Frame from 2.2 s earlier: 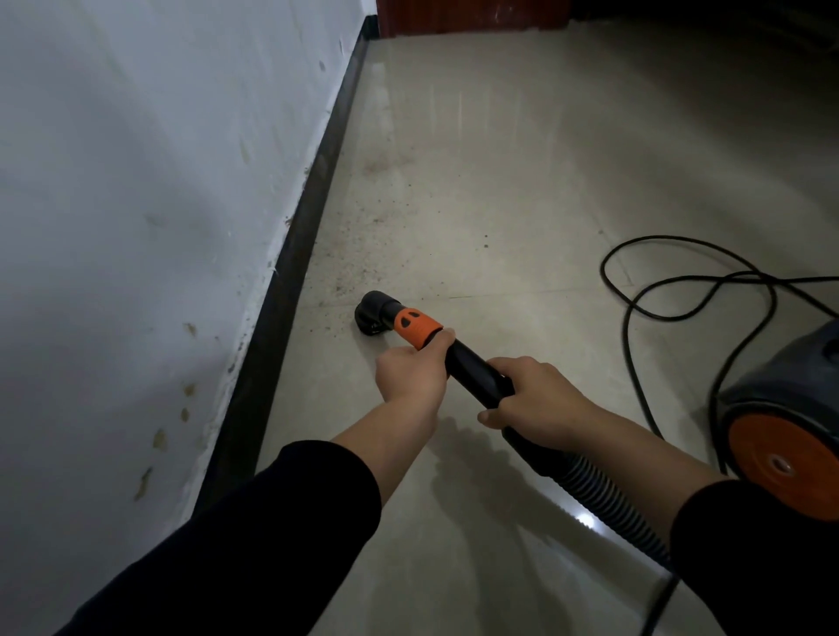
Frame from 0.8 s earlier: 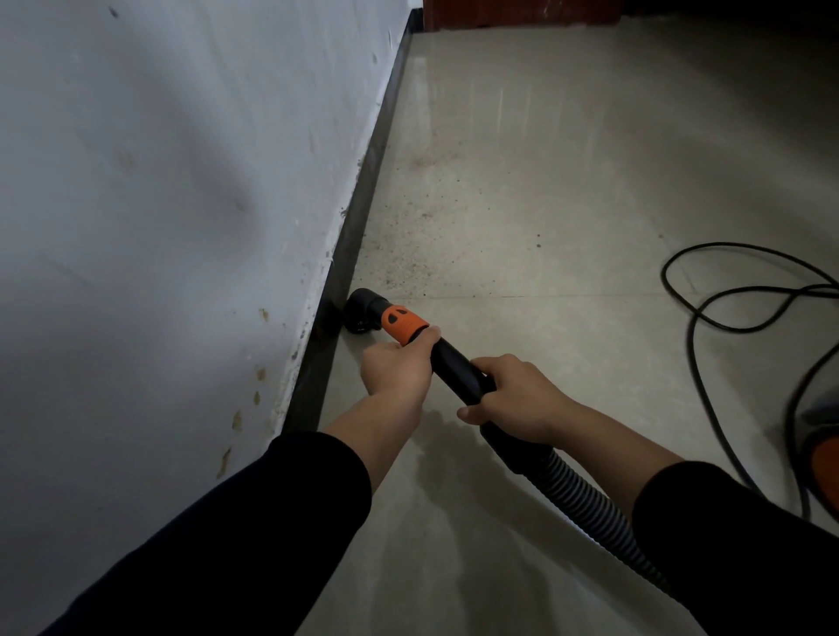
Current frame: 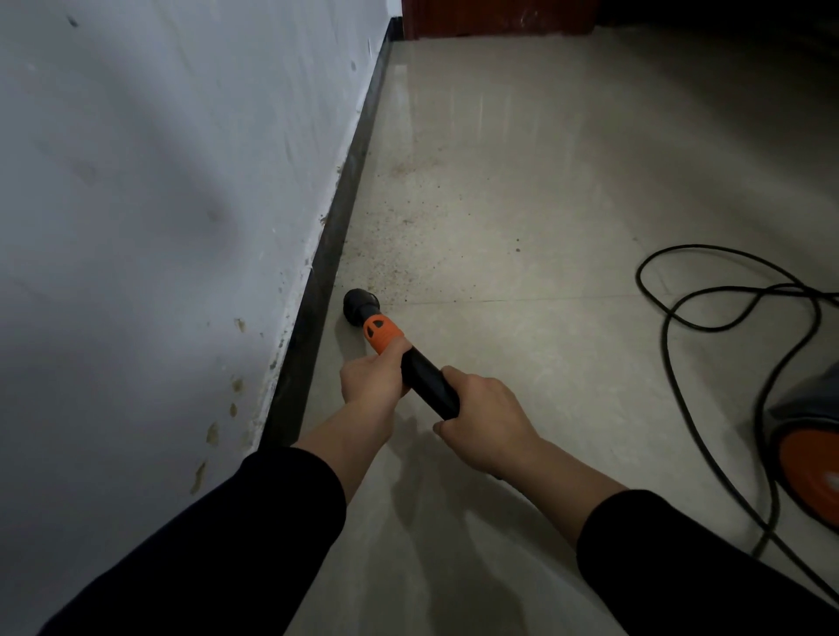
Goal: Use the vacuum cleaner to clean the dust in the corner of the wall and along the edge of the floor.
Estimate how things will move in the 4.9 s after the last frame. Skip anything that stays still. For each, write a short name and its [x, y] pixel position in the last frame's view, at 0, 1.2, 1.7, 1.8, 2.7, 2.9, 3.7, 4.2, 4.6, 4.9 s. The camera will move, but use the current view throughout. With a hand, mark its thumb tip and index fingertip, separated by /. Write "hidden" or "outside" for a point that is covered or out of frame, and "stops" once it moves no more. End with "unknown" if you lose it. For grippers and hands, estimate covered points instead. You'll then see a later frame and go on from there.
black vacuum hose wand with orange collar: [409, 361] [482, 348] [515, 340] [519, 339] [585, 352] [593, 361] [490, 341] [450, 324] [426, 320] [414, 322]
left hand: [407, 345]/[404, 361] [481, 330]/[474, 350] [511, 325]/[503, 344] [515, 324]/[508, 343] [583, 336]/[574, 355] [592, 345]/[583, 363] [488, 322]/[480, 342] [450, 308]/[443, 327] [427, 306]/[424, 322] [415, 305]/[411, 322]
right hand: [445, 417]/[443, 396] [518, 407]/[518, 385] [547, 400]/[550, 380] [551, 400]/[554, 380] [623, 416]/[630, 402] [629, 430]/[640, 418] [523, 399]/[523, 379] [473, 378]/[477, 360] [445, 373]/[446, 353] [431, 374]/[434, 355]

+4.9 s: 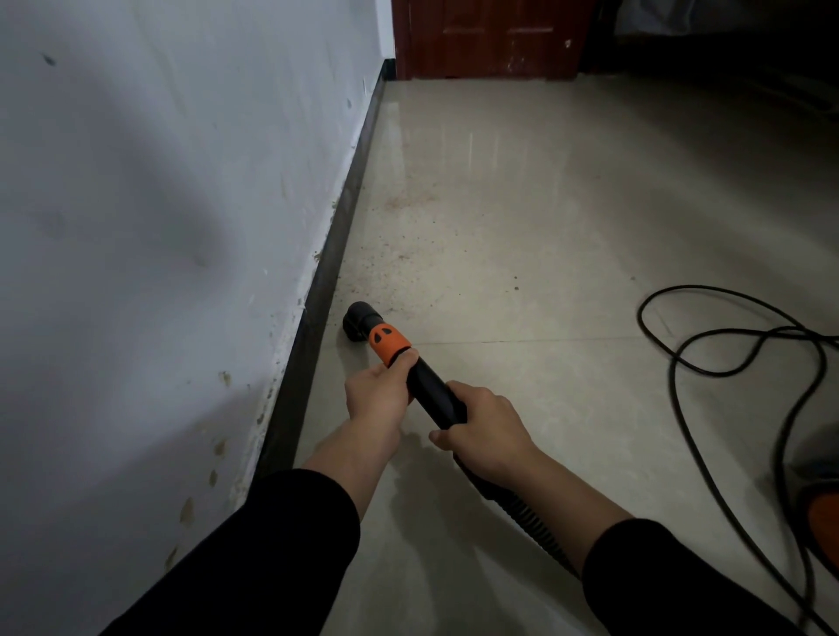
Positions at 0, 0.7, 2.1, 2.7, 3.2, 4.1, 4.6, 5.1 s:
black vacuum hose wand with orange collar: [416, 371] [384, 375] [442, 357] [486, 347] [522, 334] [564, 318] [587, 339] [578, 386]
left hand: [416, 352]/[412, 371] [383, 359]/[380, 368] [441, 340]/[437, 349] [485, 330]/[482, 338] [521, 320]/[517, 327] [558, 313]/[545, 311] [578, 327]/[575, 335] [579, 368]/[566, 384]
right hand: [434, 430]/[437, 408] [402, 431]/[406, 408] [453, 415]/[457, 391] [491, 404]/[497, 384] [522, 392]/[529, 370] [566, 362]/[572, 348] [582, 385]/[590, 372] [572, 442]/[584, 426]

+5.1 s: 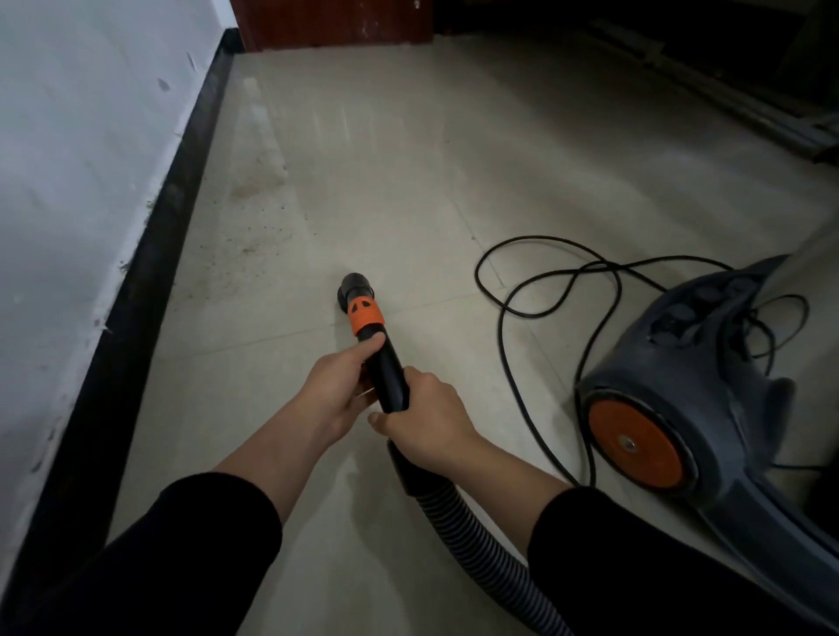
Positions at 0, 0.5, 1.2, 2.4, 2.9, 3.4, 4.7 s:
black vacuum hose wand with orange collar: [381, 357] [387, 303] hidden hidden hidden outside [333, 187]
gray vacuum cleaner canister with orange wheels: [754, 407] [754, 407] outside outside outside outside [729, 271]
left hand: [382, 339]/[384, 355] [386, 250]/[400, 271] unknown
right hand: [369, 412]/[387, 394] [512, 323]/[508, 292] unknown

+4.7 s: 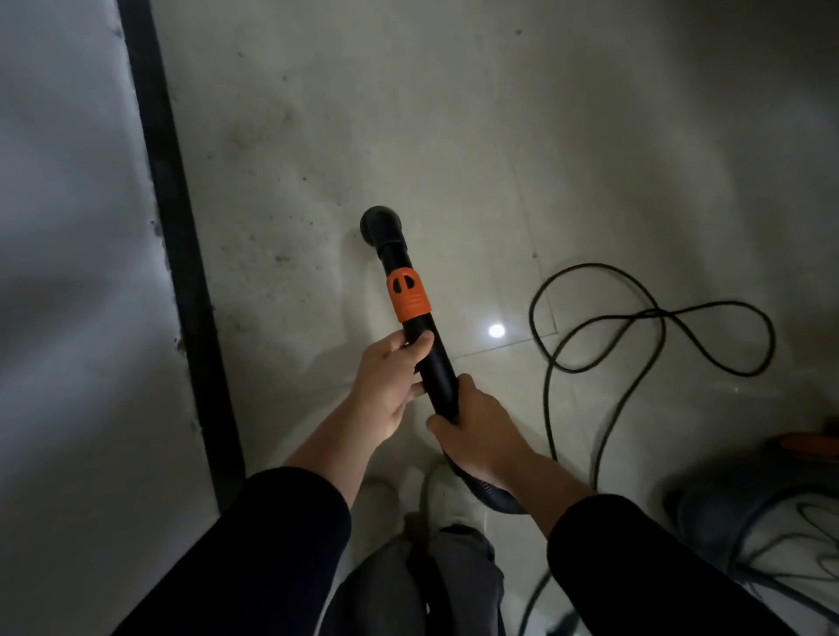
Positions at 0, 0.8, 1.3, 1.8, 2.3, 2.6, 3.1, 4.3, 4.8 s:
black vacuum hose wand with orange collar: [429, 348] [446, 304] [429, 319] [414, 347] [405, 374] [392, 385] [361, 398] [308, 413] [326, 417]
left hand: [431, 338]/[429, 334] [449, 291]/[449, 291] [432, 304]/[432, 306] [416, 331]/[417, 332] [407, 359]/[409, 359] [394, 372]/[398, 373] [361, 385]/[366, 386] [301, 407]/[313, 404] [323, 406]/[326, 403]
right hand: [430, 414]/[443, 401] [441, 355]/[453, 344] [429, 373]/[442, 360] [417, 402]/[429, 387] [411, 431]/[423, 414] [402, 444]/[416, 423] [379, 453]/[390, 430] [340, 453]/[340, 427] [363, 450]/[359, 421]

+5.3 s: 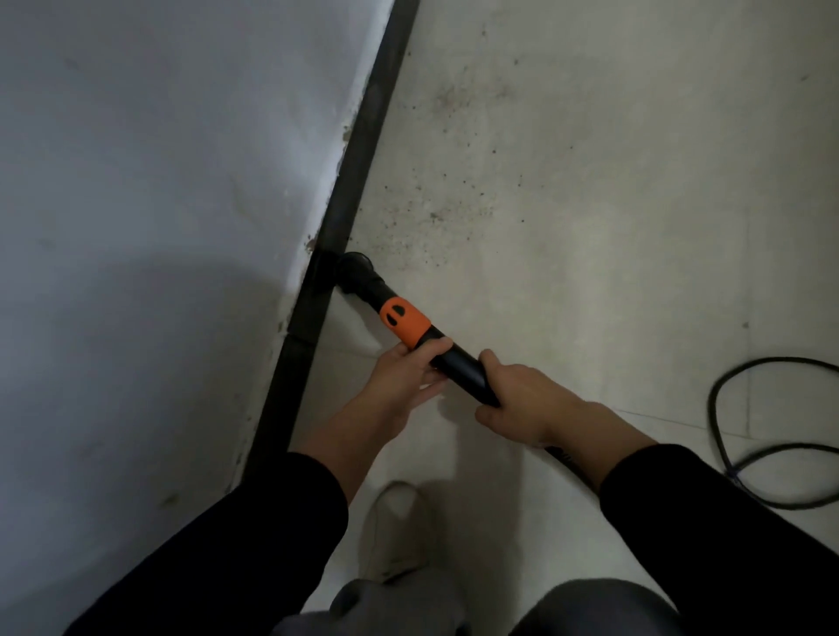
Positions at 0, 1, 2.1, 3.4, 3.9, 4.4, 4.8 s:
black vacuum hose wand with orange collar: [443, 354] [439, 340] [493, 344] [601, 329] [576, 317] [525, 314] [490, 316]
left hand: [449, 340]/[445, 339] [447, 328]/[443, 332] [499, 330]/[494, 335] [616, 318]/[600, 319] [590, 303]/[575, 308] [538, 298]/[525, 303] [500, 299]/[489, 305]
right hand: [476, 406]/[483, 376] [466, 396]/[473, 368] [510, 397]/[527, 374] [601, 384]/[629, 367] [572, 370]/[598, 353] [528, 365]/[548, 348] [497, 367]/[517, 348]

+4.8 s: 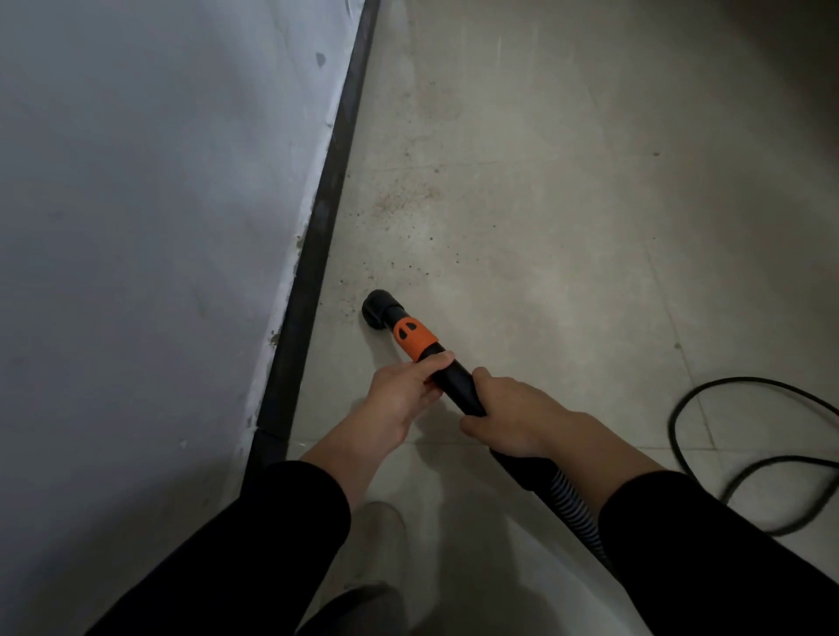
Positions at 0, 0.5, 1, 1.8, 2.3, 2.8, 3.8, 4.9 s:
black vacuum hose wand with orange collar: [446, 372] [414, 375] [389, 375] [391, 348] [384, 333] [405, 342] [458, 327] [501, 308]
left hand: [452, 355]/[444, 363] [411, 353]/[407, 361] [387, 354]/[382, 363] [389, 329]/[390, 338] [382, 316]/[384, 325] [404, 324]/[406, 330] [458, 311]/[458, 321] [504, 292]/[498, 301]
right hand: [461, 419]/[476, 397] [429, 419]/[443, 396] [407, 418]/[418, 394] [409, 387]/[418, 365] [395, 370]/[406, 353] [416, 377]/[433, 364] [475, 362]/[486, 354] [508, 341]/[523, 333]

